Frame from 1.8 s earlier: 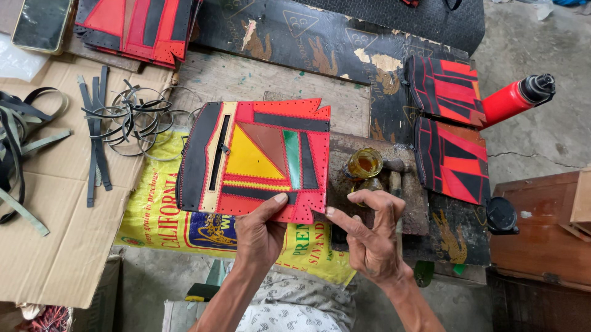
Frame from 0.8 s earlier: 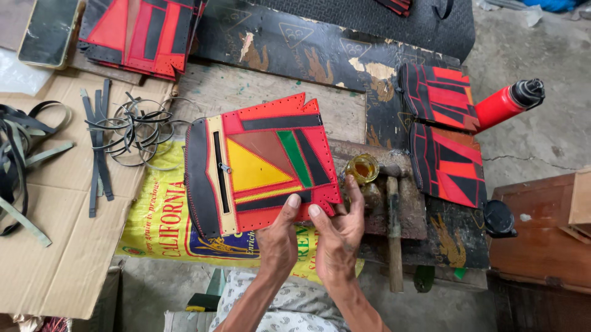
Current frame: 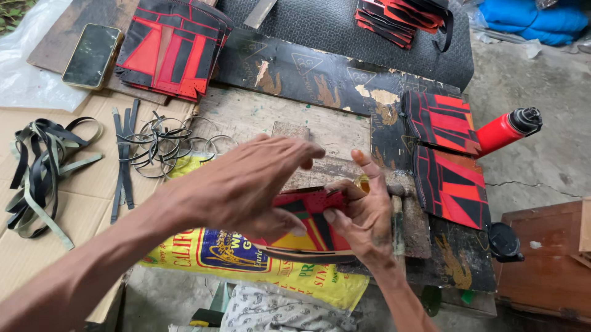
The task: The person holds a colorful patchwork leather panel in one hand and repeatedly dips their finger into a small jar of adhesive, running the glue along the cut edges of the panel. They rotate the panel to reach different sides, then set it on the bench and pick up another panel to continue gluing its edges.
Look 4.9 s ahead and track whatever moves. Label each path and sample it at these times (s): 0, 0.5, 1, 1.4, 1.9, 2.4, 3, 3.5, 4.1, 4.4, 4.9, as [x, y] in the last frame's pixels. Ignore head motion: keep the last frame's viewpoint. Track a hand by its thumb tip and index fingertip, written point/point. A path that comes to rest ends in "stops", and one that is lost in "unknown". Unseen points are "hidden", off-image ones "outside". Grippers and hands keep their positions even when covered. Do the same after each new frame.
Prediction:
colorful patchwork leather panel with zipper: [294, 228] [285, 215] [279, 220] [280, 218] [281, 221] [284, 226] [284, 225] [287, 232] stops
left hand: [297, 236]/[311, 162] [307, 201]/[306, 187] [289, 193]/[291, 179] [292, 187]/[295, 176] [296, 191]/[297, 180] [307, 204]/[307, 189] [303, 201]/[301, 191] [314, 199]/[309, 184] [311, 198]/[307, 186] [307, 198]/[301, 187] [308, 196]/[303, 188]
right hand: [326, 210]/[358, 154] [355, 201]/[388, 149] [385, 204]/[363, 195] [390, 206]/[372, 201] [385, 199]/[370, 189] [351, 206]/[385, 175] [348, 197]/[376, 165] [369, 207]/[353, 179] [373, 207]/[354, 191] [332, 231]/[344, 177] [331, 239]/[336, 181]

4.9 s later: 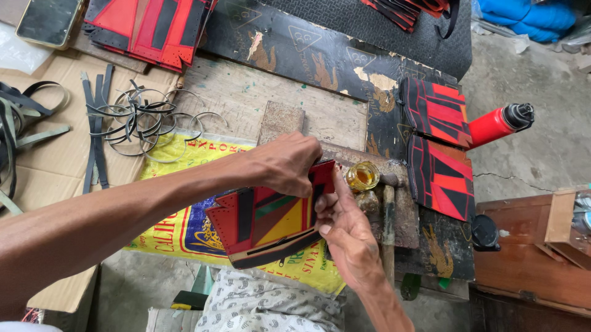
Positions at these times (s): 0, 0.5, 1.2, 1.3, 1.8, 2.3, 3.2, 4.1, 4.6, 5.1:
colorful patchwork leather panel with zipper: [274, 218] [275, 215] [274, 214] [274, 214] [274, 214] stops
left hand: [302, 184]/[296, 174] [301, 183]/[294, 173] [299, 184]/[292, 176] [300, 183]/[293, 175] [300, 182]/[297, 173] [298, 181]/[293, 171] [292, 178]/[306, 173] [300, 184]/[314, 182] stops
right hand: [324, 229]/[331, 169] [369, 201]/[347, 166] [357, 200]/[332, 180] [359, 202]/[345, 166] [330, 220]/[332, 167] [326, 235]/[326, 178] [389, 193]/[371, 191] [356, 192]/[343, 173] [350, 194]/[339, 175] [346, 198]/[336, 179]

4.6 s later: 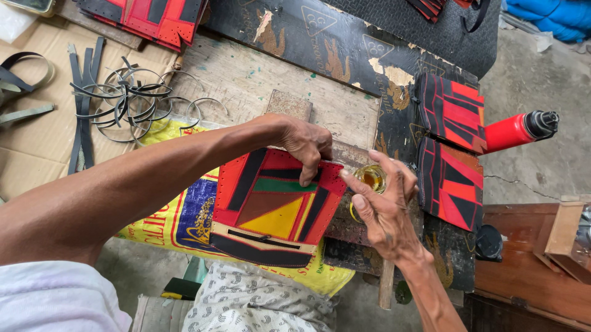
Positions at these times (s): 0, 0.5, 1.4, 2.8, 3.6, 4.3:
right hand: [356, 199]/[345, 177] [350, 202]/[341, 181] [341, 206]/[335, 184] [348, 204]/[342, 185] [343, 206]/[335, 186] [354, 195]/[348, 173]

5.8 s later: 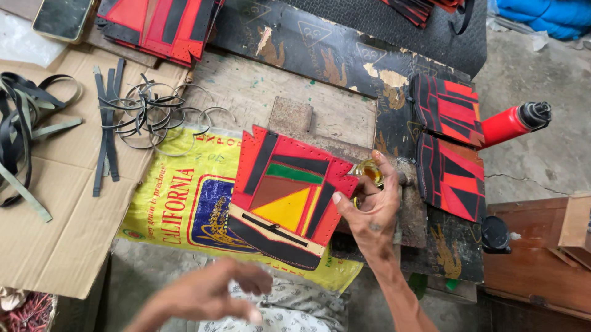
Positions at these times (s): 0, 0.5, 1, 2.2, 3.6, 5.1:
colorful patchwork leather panel with zipper: [288, 195] [300, 188] [271, 185] [272, 194] [293, 195] [291, 192]
left hand: [255, 323]/[268, 285] [232, 257]/[270, 231] [266, 248]/[261, 225] [259, 241]/[265, 228] [278, 245]/[287, 236] [276, 241]/[285, 232]
right hand: [337, 197]/[373, 154] [350, 198]/[376, 149] [370, 182]/[396, 144] [394, 187]/[374, 184] [347, 194]/[350, 178] [365, 192]/[354, 165]

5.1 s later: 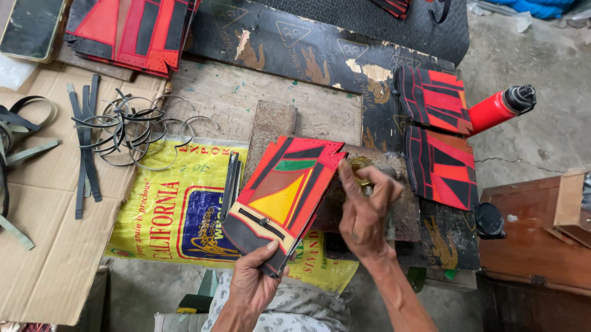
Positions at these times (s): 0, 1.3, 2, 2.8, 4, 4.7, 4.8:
colorful patchwork leather panel with zipper: [283, 195] [274, 193] [272, 184] [264, 184] [275, 184] stops
left hand: [271, 246]/[280, 236] [268, 242]/[274, 228] [267, 232]/[274, 218] [256, 231]/[263, 218] [268, 227]/[273, 213] stops
right hand: [355, 190]/[342, 164] [350, 201]/[346, 158] [336, 218]/[332, 173] [380, 186]/[356, 176] [335, 219]/[329, 175] [337, 224]/[313, 189] [337, 221]/[315, 188]

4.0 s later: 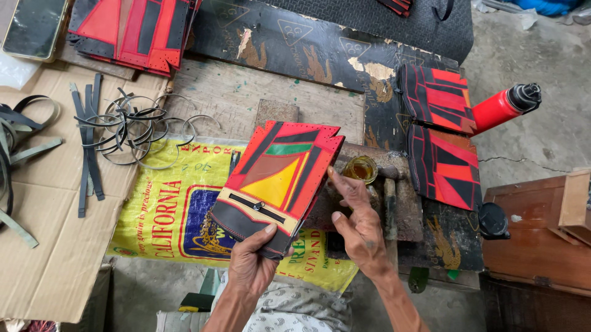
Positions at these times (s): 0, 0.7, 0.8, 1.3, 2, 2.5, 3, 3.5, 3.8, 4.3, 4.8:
colorful patchwork leather panel with zipper: [277, 183] [277, 181] [278, 181] [279, 181] [279, 181] [281, 184] [282, 187] [280, 185] [282, 187] [279, 183] [271, 171]
right hand: [337, 219]/[331, 174] [338, 223]/[314, 188] [338, 220]/[317, 187] [345, 204]/[331, 170] [339, 210]/[313, 194] [349, 203]/[329, 178] [365, 186]/[353, 152] [356, 196]/[332, 184] [377, 183]/[356, 154] [352, 202]/[351, 154] [337, 236]/[314, 213]

